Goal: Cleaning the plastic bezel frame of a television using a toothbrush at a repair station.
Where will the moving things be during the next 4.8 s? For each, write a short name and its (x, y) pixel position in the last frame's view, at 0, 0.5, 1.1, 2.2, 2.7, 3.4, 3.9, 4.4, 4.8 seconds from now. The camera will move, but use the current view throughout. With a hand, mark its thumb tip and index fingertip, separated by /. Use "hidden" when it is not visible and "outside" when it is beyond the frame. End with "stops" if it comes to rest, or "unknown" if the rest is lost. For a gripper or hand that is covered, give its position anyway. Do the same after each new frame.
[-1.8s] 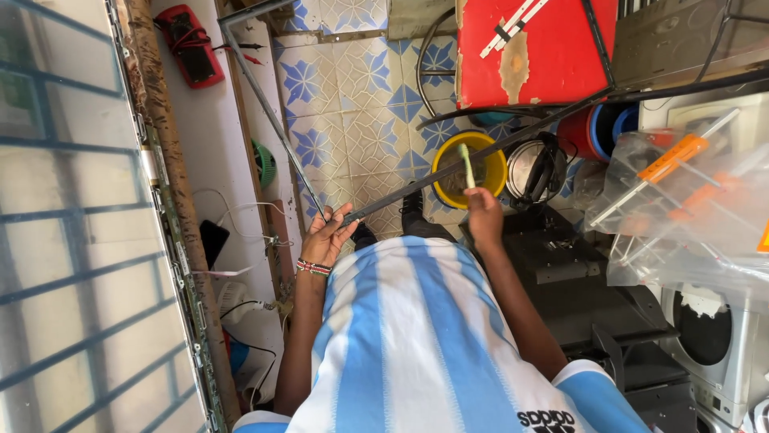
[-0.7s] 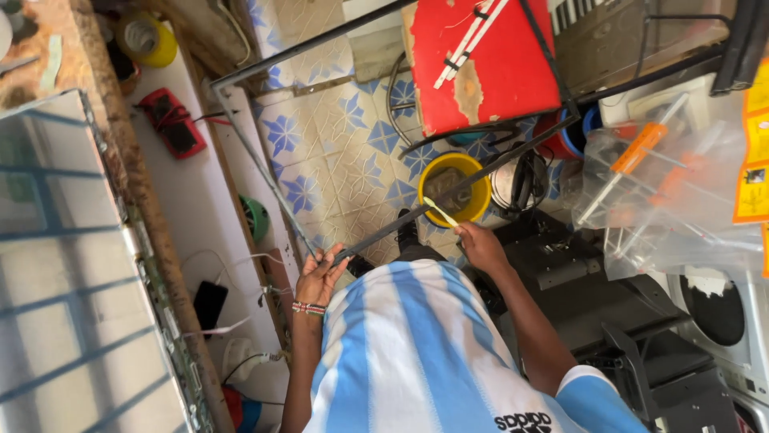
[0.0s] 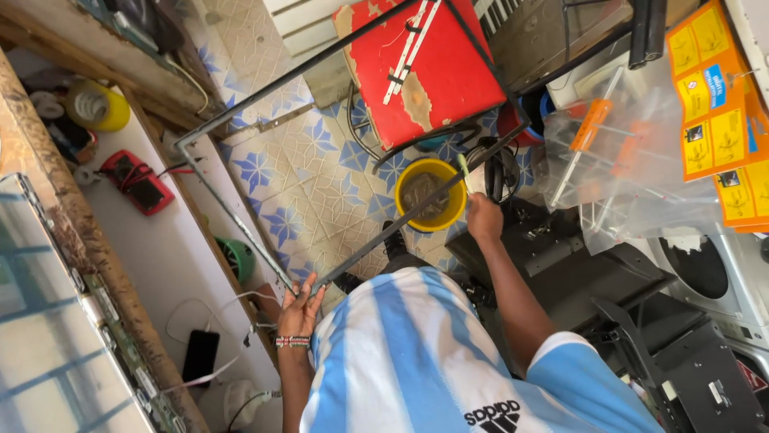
black plastic TV bezel frame: (367, 132) (368, 129) (420, 85) hidden hidden (389, 206) (265, 193) (266, 220) (311, 214)
green toothbrush: (466, 178) (516, 182) (541, 147) hidden hidden (542, 113) outside (212, 13) (213, 48)
left hand: (307, 287)/(298, 291) (302, 287)/(294, 282) (319, 282)/(315, 266) (243, 211)/(247, 198) (251, 204)/(247, 184) (185, 335)/(212, 309) outside outside/(188, 407) (209, 429)/(231, 377)
right hand: (472, 199)/(468, 200) (499, 200)/(495, 199) (503, 143)/(490, 149) unknown

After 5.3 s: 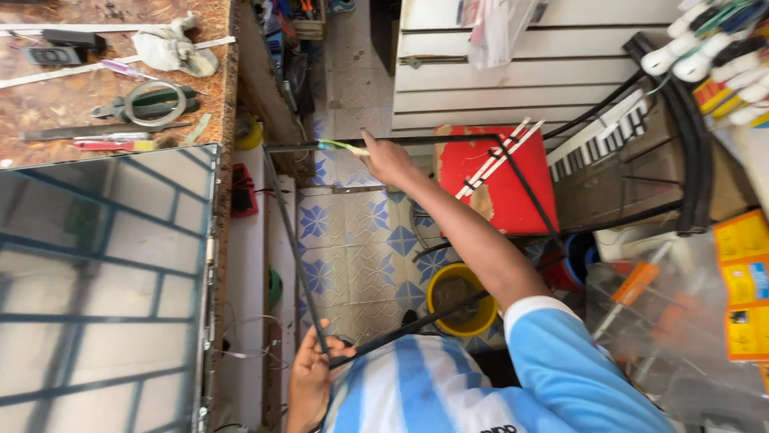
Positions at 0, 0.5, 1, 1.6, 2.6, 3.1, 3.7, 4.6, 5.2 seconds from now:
black plastic TV bezel frame: (408, 229) (418, 219) (397, 203) (395, 190) (413, 195) (412, 189) (404, 199) (407, 192) (420, 195)
green toothbrush: (346, 148) (365, 294) (394, 308) (445, 299) (512, 266) (489, 267) (358, 302) (396, 279) (359, 216)
left hand: (326, 354)/(326, 322) (325, 334)/(324, 302) (324, 324)/(327, 292) (324, 322)/(323, 293) (330, 322)/(328, 290) (331, 321)/(329, 290) (334, 315)/(336, 279) (339, 313)/(338, 275) (347, 326)/(344, 289)
right hand: (360, 158)/(364, 135) (379, 282)/(370, 275) (414, 305)/(416, 305) (463, 309)/(459, 309) (525, 286)/(518, 290) (509, 286)/(502, 290) (379, 320)/(386, 327) (414, 283)/(413, 285) (378, 219)/(373, 217)

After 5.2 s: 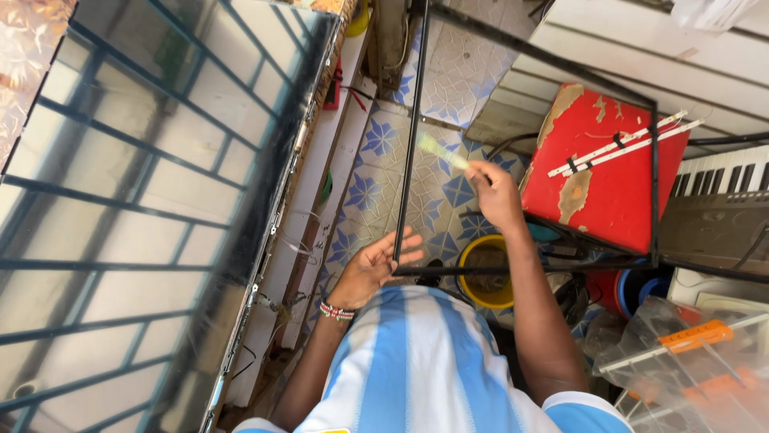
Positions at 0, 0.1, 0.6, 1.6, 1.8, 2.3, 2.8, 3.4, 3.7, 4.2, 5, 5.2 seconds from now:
black plastic TV bezel frame: (535, 162) (536, 161) (559, 202) (548, 215) (548, 218) (549, 216) (552, 217) (549, 220) (545, 217) (540, 208) (535, 201) (536, 199)
green toothbrush: (451, 158) (481, 117) (532, 124) (529, 129) (522, 119) (480, 107) (466, 100) (499, 132) (456, 107) (477, 107) (468, 118) (493, 114)
left hand: (399, 264)/(408, 227) (398, 270)/(408, 234) (392, 289)/(413, 259) (416, 208)/(426, 186) (415, 207)/(425, 185) (415, 209)/(425, 188) (417, 215)/(426, 191) (415, 214)/(425, 191) (411, 213)/(422, 193) (400, 211)/(409, 191) stops
right hand: (471, 168)/(465, 164) (489, 151)/(480, 148) (493, 134)/(480, 128) (520, 156)/(507, 150) (512, 147)/(499, 135) (477, 134)/(467, 131) (461, 129)/(451, 123) (474, 144)/(465, 144) (447, 138)/(442, 137) (476, 137)/(469, 134) (473, 143)/(467, 144) (482, 144)/(471, 148)

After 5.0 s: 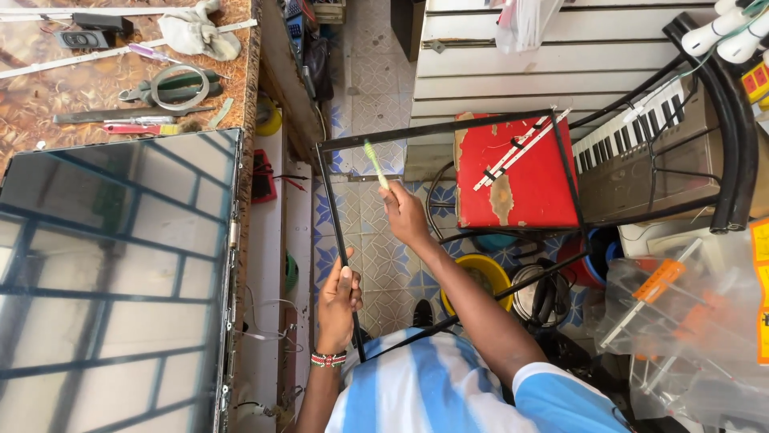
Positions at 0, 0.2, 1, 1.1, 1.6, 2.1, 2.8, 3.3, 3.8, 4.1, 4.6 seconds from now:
green toothbrush: (379, 170) (398, 160) (380, 174) (390, 172) (382, 165) (356, 187) (362, 228) (400, 158) (370, 170) (450, 164) (441, 157)
left hand: (346, 270)/(348, 249) (346, 270)/(348, 249) (352, 270)/(355, 249) (352, 270)/(355, 249) (354, 269)/(358, 249) (351, 269)/(357, 249) (347, 267)/(351, 247) (357, 268)/(363, 247) (359, 267)/(368, 245) (356, 269)/(362, 245) (355, 270)/(358, 248)
right hand: (390, 188)/(387, 190) (399, 186)/(392, 192) (389, 191)/(384, 195) (395, 188)/(389, 192) (385, 189)/(378, 192) (374, 209)/(361, 211) (381, 238)/(365, 231) (391, 189)/(384, 201) (378, 192)/(378, 199) (435, 181)/(422, 187) (433, 181)/(420, 185)

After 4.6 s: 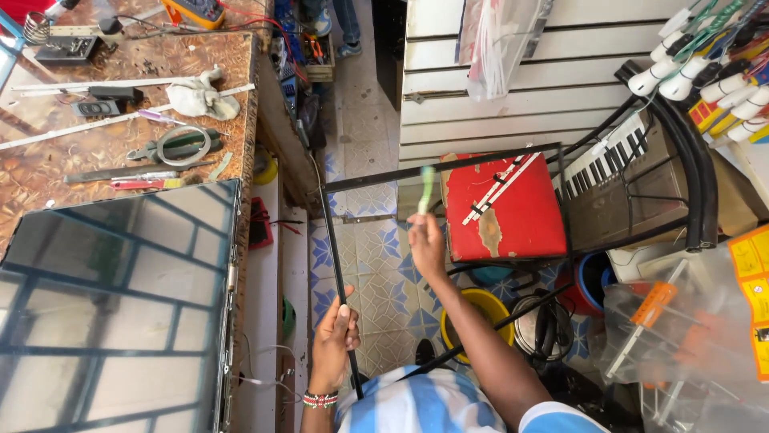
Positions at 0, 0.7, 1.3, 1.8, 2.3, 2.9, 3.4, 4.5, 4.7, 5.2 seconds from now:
black plastic TV bezel frame: (457, 250) (458, 253) (449, 256) (452, 249) (449, 250) (453, 256) (454, 257) (446, 254) (443, 257) (435, 255)
green toothbrush: (425, 196) (418, 190) (455, 187) (407, 191) (346, 213) (367, 203) (364, 210) (334, 224) (336, 215) (329, 216)
right hand: (419, 219)/(408, 223) (420, 213)/(411, 214) (450, 202)/(434, 208) (394, 216)/(383, 224) (358, 241)/(351, 244) (362, 234)/(355, 240) (360, 234)/(356, 249) (344, 248)/(331, 251) (348, 240)/(333, 245) (347, 237)/(331, 250)

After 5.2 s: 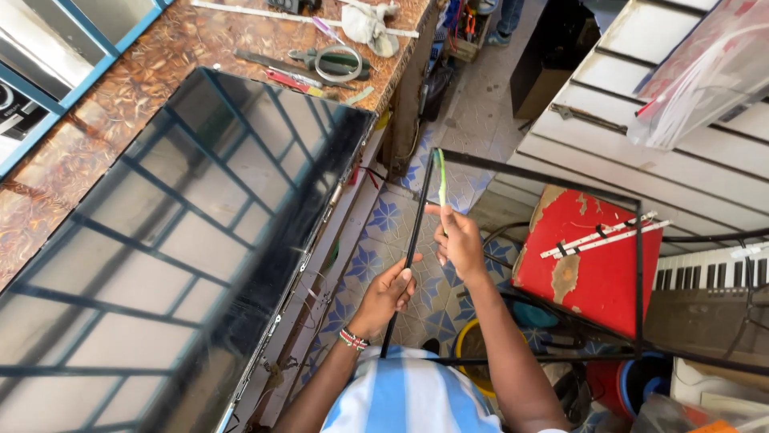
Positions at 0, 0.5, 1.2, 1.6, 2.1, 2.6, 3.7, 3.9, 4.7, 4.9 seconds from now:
black plastic TV bezel frame: (525, 267) (517, 258) (531, 266) (530, 268) (532, 271) (542, 277) (538, 277) (535, 281) (534, 270) (531, 271)
green toothbrush: (442, 182) (417, 249) (428, 211) (455, 183) (481, 185) (505, 197) (489, 189) (493, 196) (508, 191) (530, 202)
left hand: (406, 272)/(419, 256) (398, 266)/(409, 251) (400, 261)/(410, 244) (404, 262)/(416, 247) (413, 265)/(425, 251) (421, 273)/(434, 259) (415, 269)/(431, 261) stops
right hand: (449, 209)/(426, 214) (424, 269)/(418, 294) (436, 233)/(426, 240) (453, 211)/(438, 215) (471, 213)/(459, 219) (488, 214)/(470, 214) (481, 212)/(463, 216) (481, 209)/(455, 215) (499, 212)/(476, 218) (514, 215)/(488, 217)

